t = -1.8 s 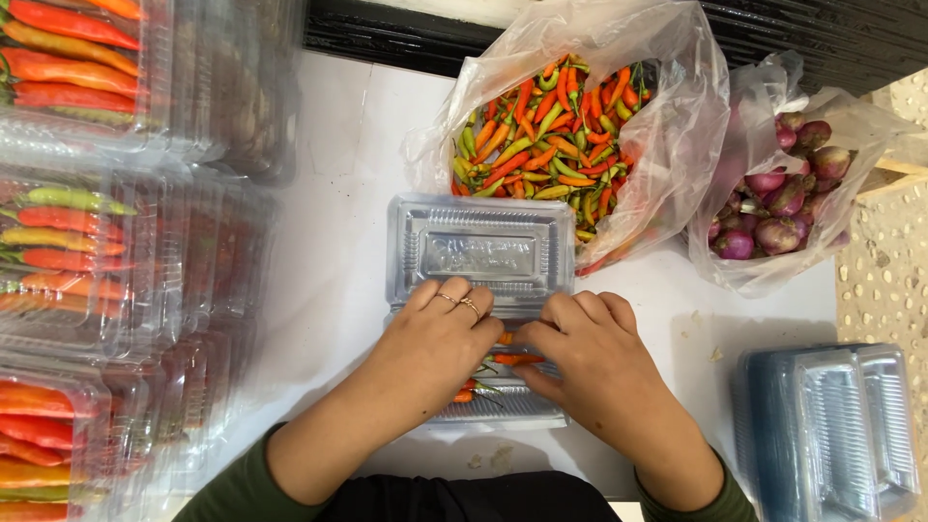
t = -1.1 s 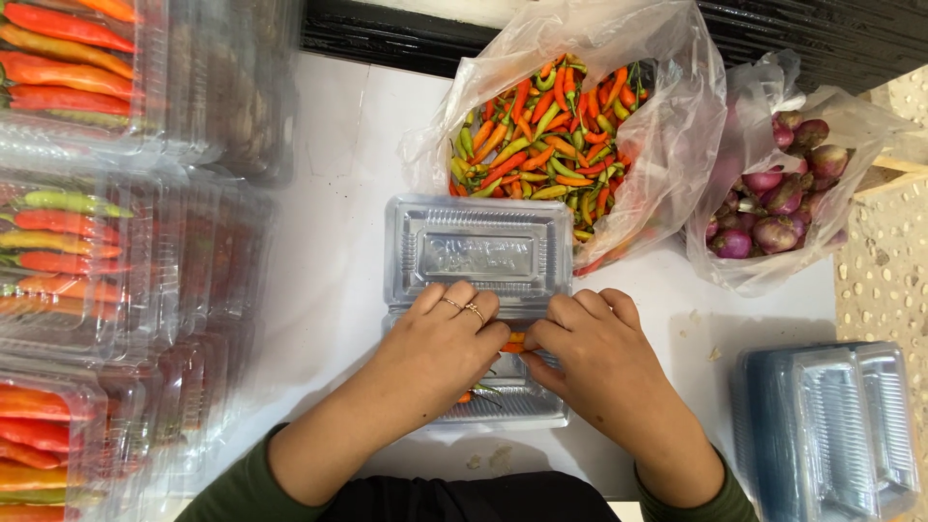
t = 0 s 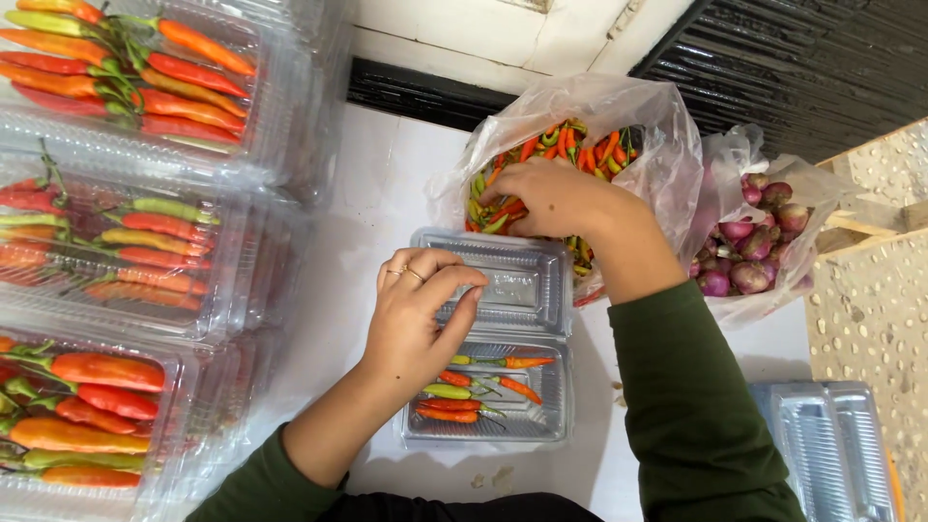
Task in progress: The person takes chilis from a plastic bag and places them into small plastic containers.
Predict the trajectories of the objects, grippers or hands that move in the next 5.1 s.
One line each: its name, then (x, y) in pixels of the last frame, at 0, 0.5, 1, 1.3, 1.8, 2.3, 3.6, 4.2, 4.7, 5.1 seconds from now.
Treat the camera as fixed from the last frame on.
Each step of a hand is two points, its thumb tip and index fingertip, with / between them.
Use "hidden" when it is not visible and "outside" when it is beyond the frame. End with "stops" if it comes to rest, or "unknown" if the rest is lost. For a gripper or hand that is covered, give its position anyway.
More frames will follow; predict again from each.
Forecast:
long light-orange chili: hidden hidden hidden (606, 161) (528, 291) (511, 270) (516, 286) (518, 289) (536, 342) (525, 354)
yellow-green chili with orange patch: hidden hidden hidden (571, 180) (498, 328) (487, 303) (486, 308) (490, 311) (510, 351) (498, 328)
small yellow-green chili: hidden hidden hidden hidden (530, 304) (519, 294) (507, 371) (514, 366) stops
bright red chili: hidden hidden (561, 170) (639, 169) (559, 301) (612, 227) hidden hidden hidden hidden
left hand: (473, 290)/(482, 286) (471, 288)/(480, 285) (472, 288)/(480, 286) (476, 288)/(485, 285) (519, 340)/(515, 266) (489, 301)/(497, 263) (481, 310)/(509, 275) (479, 314)/(515, 278) (511, 354)/(545, 328) (511, 333)/(529, 307)
right hand: (509, 232)/(487, 198) (518, 210)/(504, 178) (554, 186)/(543, 161) (621, 174)/(634, 151) (554, 309)/(557, 276) (595, 236)/(603, 206) (521, 388)/(526, 377) (522, 390)/(518, 365) (544, 367)/(553, 336) (526, 377)/(530, 351)

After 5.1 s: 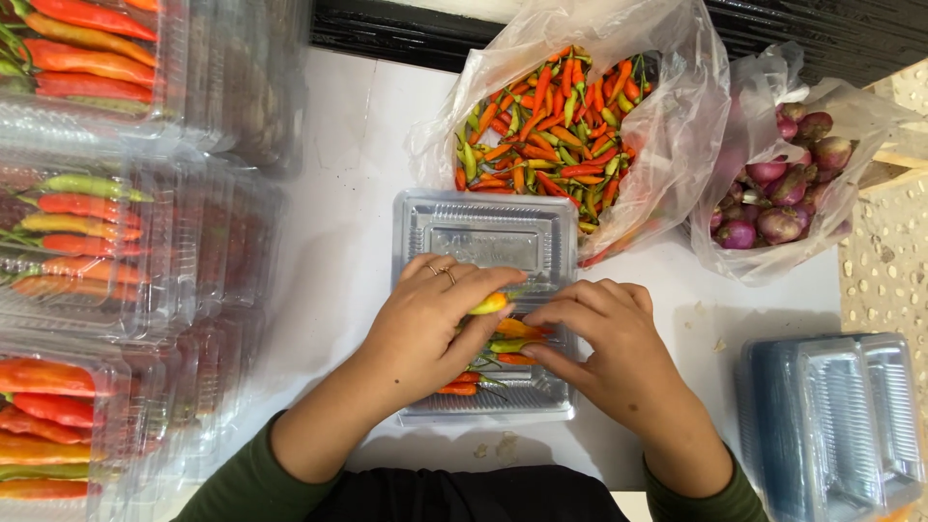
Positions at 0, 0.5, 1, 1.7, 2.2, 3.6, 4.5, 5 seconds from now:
long light-orange chili: (522, 329) (521, 331) (544, 376) (525, 382) (509, 376) hidden (511, 371) (511, 371)
yellow-green chili with orange patch: (489, 304) (482, 285) (482, 278) (489, 282) (505, 291) (555, 355) (572, 394) (532, 394)
left hand: (502, 310)/(523, 280) (479, 303)/(483, 279) (488, 291)/(481, 270) (494, 294)/(490, 275) (504, 302)/(509, 283) (540, 365)/(538, 353) (466, 373)/(459, 357) (455, 363)/(460, 348)
right hand: (524, 353)/(527, 326) (520, 336)/(532, 326) (550, 383)/(562, 374) (537, 393)/(546, 386) (524, 390)/(532, 382) (532, 372)/(557, 348) (579, 407)/(568, 393) (532, 415)/(529, 393)

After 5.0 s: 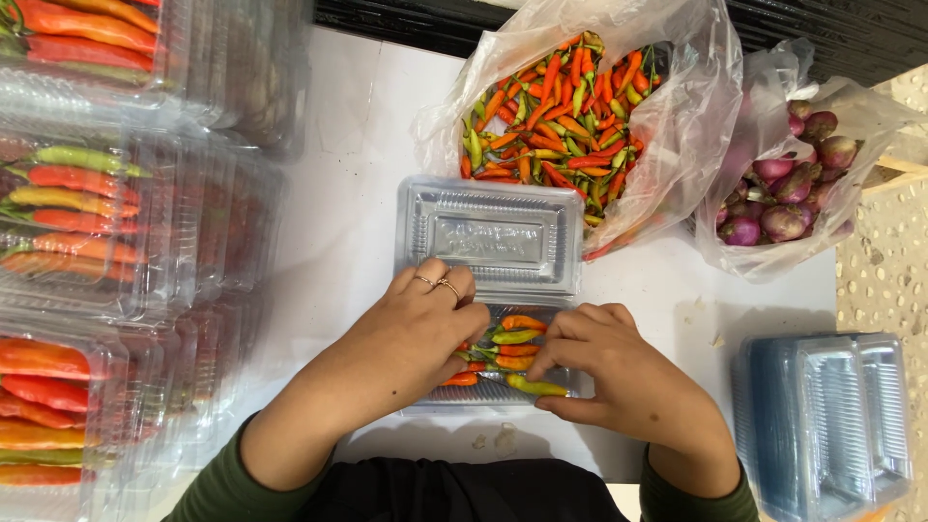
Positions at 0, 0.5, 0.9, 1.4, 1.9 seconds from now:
yellow-green chili with orange patch: (536, 386) (522, 381) stops
left hand: (460, 353)/(465, 338) (482, 376)/(479, 331) (466, 365)/(473, 331) (484, 350)/(472, 324) (413, 237)/(386, 197)
right hand: (536, 406)/(533, 385) (546, 387)/(535, 380) (540, 377)/(538, 375) (535, 376)/(538, 367) (594, 275)/(587, 237)

